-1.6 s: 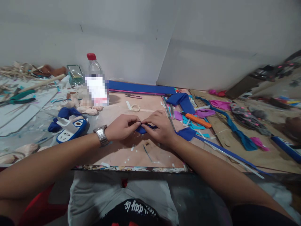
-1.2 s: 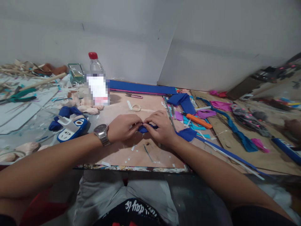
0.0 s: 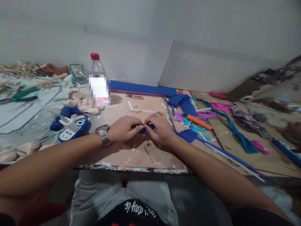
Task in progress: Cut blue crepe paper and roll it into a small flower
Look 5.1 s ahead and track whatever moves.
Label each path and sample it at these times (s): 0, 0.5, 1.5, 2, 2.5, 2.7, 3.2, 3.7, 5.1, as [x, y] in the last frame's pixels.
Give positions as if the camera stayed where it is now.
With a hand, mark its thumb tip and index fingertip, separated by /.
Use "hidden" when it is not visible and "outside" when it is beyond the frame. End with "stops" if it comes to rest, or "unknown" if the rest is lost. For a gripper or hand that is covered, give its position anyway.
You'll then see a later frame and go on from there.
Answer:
right hand: [145, 126]/[145, 126] [144, 127]/[143, 127] [142, 128]/[143, 126] [142, 128]/[143, 127] [141, 131]/[144, 127] [142, 129]/[144, 127] [142, 130]/[143, 130] [143, 128]/[143, 128] [143, 127]/[143, 126]

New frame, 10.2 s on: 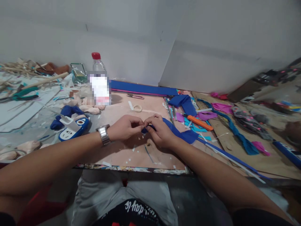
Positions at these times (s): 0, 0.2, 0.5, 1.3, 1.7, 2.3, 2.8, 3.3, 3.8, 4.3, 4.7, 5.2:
left hand: [144, 127]/[142, 132] [145, 125]/[143, 130] [143, 125]/[143, 128] [143, 125]/[142, 125] [141, 125]/[142, 125] [143, 123]/[141, 129] [143, 126]/[142, 128] [142, 125]/[142, 126] [143, 123]/[143, 124] [143, 123]/[142, 124] [144, 123]/[145, 123] [145, 124]/[142, 124]
right hand: [146, 126]/[144, 128] [146, 125]/[143, 120] [147, 123]/[144, 123] [145, 125]/[142, 126] [145, 124]/[143, 127] [144, 125]/[143, 127] [145, 124]/[143, 127] [144, 125]/[144, 125] stops

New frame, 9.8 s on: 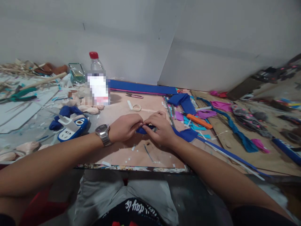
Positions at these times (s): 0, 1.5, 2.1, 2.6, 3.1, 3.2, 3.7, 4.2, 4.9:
left hand: [143, 123]/[142, 127] [143, 122]/[144, 122] [143, 122]/[143, 122] [143, 122]/[144, 124] [146, 125]/[145, 124] [146, 127]/[146, 123] [141, 126]/[143, 122] stops

